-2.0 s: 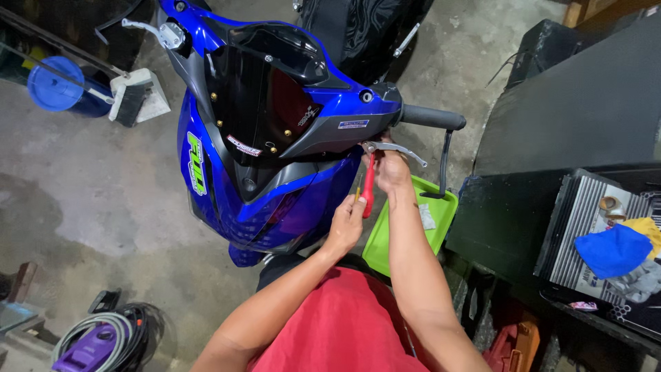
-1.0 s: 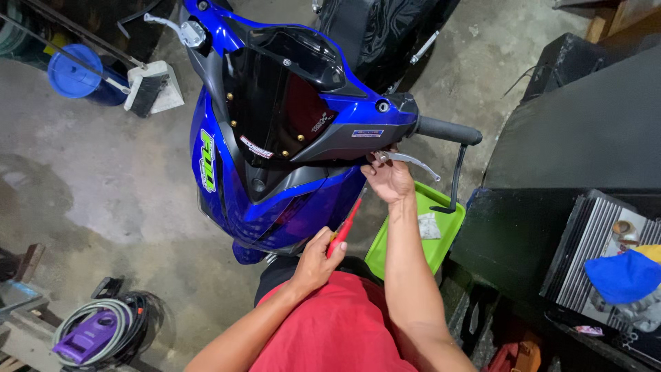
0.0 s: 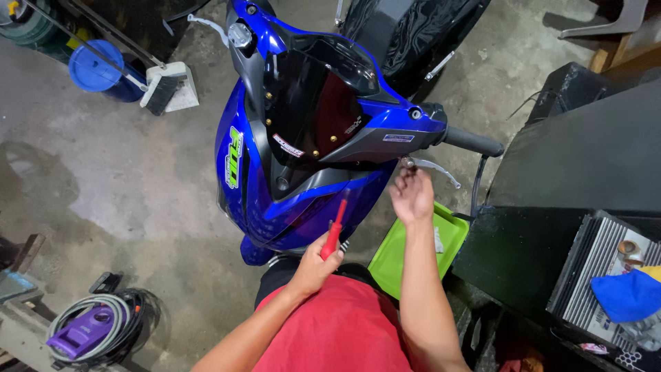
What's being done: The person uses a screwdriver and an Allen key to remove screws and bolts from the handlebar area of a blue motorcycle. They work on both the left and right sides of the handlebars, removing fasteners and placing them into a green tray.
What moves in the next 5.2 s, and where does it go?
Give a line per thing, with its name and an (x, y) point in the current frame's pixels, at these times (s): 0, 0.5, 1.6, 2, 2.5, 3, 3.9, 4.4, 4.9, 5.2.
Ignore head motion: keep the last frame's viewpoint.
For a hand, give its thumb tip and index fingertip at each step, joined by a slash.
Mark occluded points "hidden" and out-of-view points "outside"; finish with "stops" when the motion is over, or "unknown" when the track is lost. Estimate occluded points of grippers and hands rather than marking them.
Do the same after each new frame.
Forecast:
red screwdriver: (335, 229) (306, 229) outside outside outside outside hidden hidden hidden hidden
yellow Allen key: hidden (315, 265) outside outside outside outside outside (519, 342) (543, 246) (561, 190)
left hand: (342, 251)/(338, 249) (318, 255)/(330, 245) outside outside outside outside (553, 304)/(572, 299) (456, 299)/(463, 292) (503, 198)/(513, 186) (525, 157)/(523, 137)
right hand: (418, 170)/(411, 172) (328, 267)/(333, 260) outside outside outside outside outside (525, 337)/(513, 326) (555, 243)/(537, 241) (571, 184)/(552, 186)

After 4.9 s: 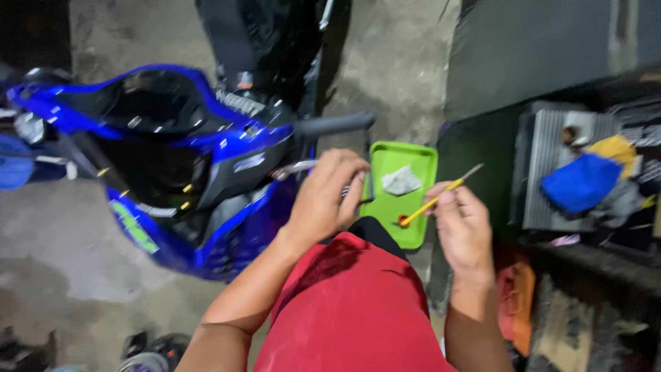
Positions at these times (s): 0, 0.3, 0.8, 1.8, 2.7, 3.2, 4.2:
yellow Allen key: (436, 199) (430, 136) (315, 17) (329, 10) (234, 92) (229, 99) (228, 92)
blue motorcycle handlebar assembly: (155, 129) (159, 128) (153, 115) hidden (207, 131) stops
left hand: (359, 181)/(363, 166) (382, 116)/(371, 94) (369, 110)/(356, 97) (339, 21)/(335, 23) (237, 110)/(232, 111) (230, 114)/(223, 118) (225, 115)/(221, 112)
right hand: (445, 194)/(431, 195) (436, 127)/(423, 134) outside/(314, 2) outside/(321, 0) (225, 71)/(230, 87) (221, 78)/(224, 92) (219, 65)/(222, 76)

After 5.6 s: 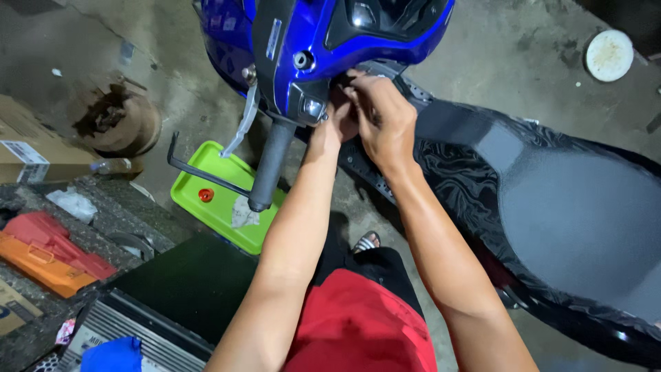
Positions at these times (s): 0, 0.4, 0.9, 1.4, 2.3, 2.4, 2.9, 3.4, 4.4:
yellow Allen key: hidden (358, 138) (349, 108) (348, 105) (353, 109) (353, 110) (353, 111) (350, 106) (340, 158)
left hand: (353, 76)/(363, 78) (339, 150)/(350, 153) (338, 131)/(343, 127) (338, 128)/(342, 124) (347, 124)/(356, 129) (348, 130)/(363, 137) (335, 128)/(354, 138) (319, 132)/(346, 133) (315, 178)/(318, 192)
right hand: (358, 88)/(359, 75) (377, 114)/(373, 112) (362, 78)/(358, 77) (362, 71)/(355, 71) (354, 75)/(352, 86) (352, 74)/(355, 89) (353, 72)/(357, 87) (352, 78)/(359, 93) (371, 64)/(365, 67)

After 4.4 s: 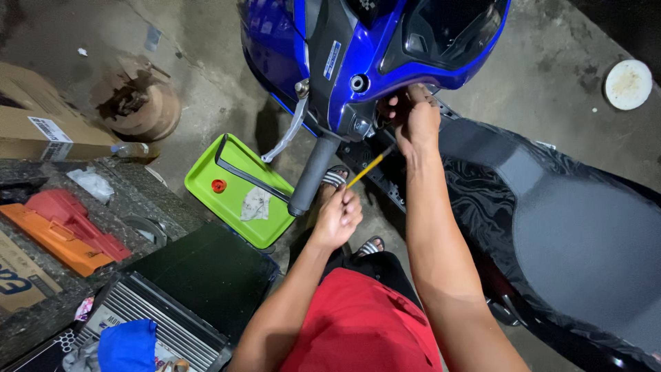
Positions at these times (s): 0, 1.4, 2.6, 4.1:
yellow Allen key: (369, 168) (359, 204) (286, 273) outside
left hand: (342, 184)/(345, 199) (332, 208)/(336, 224) (274, 256)/(284, 253) (66, 274)/(70, 270)
right hand: (411, 83)/(404, 86) (411, 82)/(404, 81) (280, 272)/(285, 267) outside

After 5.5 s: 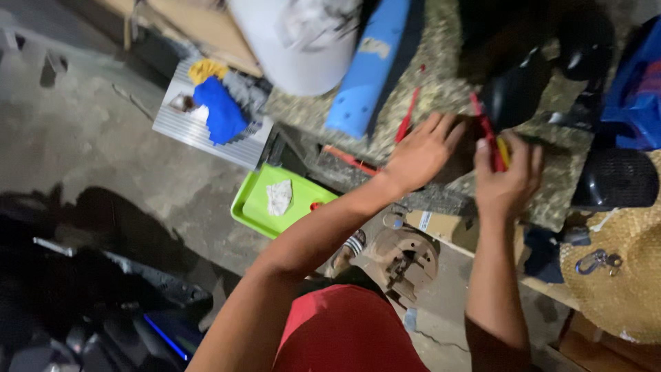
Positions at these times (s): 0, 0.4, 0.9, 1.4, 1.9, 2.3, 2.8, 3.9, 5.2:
red screwdriver: (490, 136) (481, 154) hidden hidden hidden hidden hidden hidden hidden
yellow Allen key: (503, 152) (388, 252) (258, 367) outside outside outside outside outside outside
left hand: (446, 147)/(460, 118) (396, 253)/(393, 225) outside outside outside outside outside outside outside
right hand: (485, 146)/(509, 142) (507, 172)/(513, 169) outside/(252, 364) outside outside outside outside outside outside

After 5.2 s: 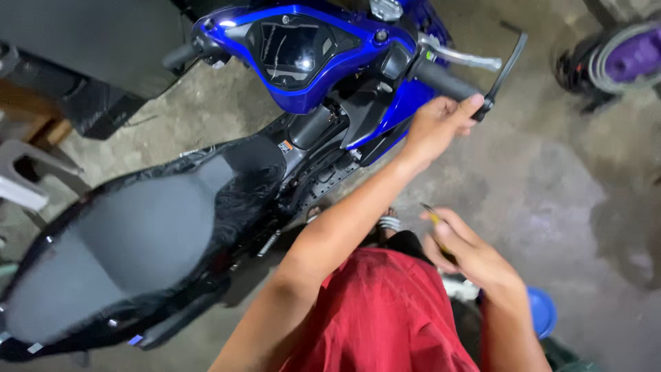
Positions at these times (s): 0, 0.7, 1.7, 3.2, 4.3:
yellow Allen key: (438, 224) (331, 121) (330, 105) (331, 112) (363, 107)
left hand: (477, 98)/(466, 117) (321, 139)/(328, 154) (319, 114)/(323, 133) (326, 128)/(325, 132) (340, 92)/(346, 87)
right hand: (440, 227)/(421, 221) (341, 93)/(333, 101) (338, 84)/(334, 95) (335, 91)/(332, 88) (386, 111)/(377, 122)

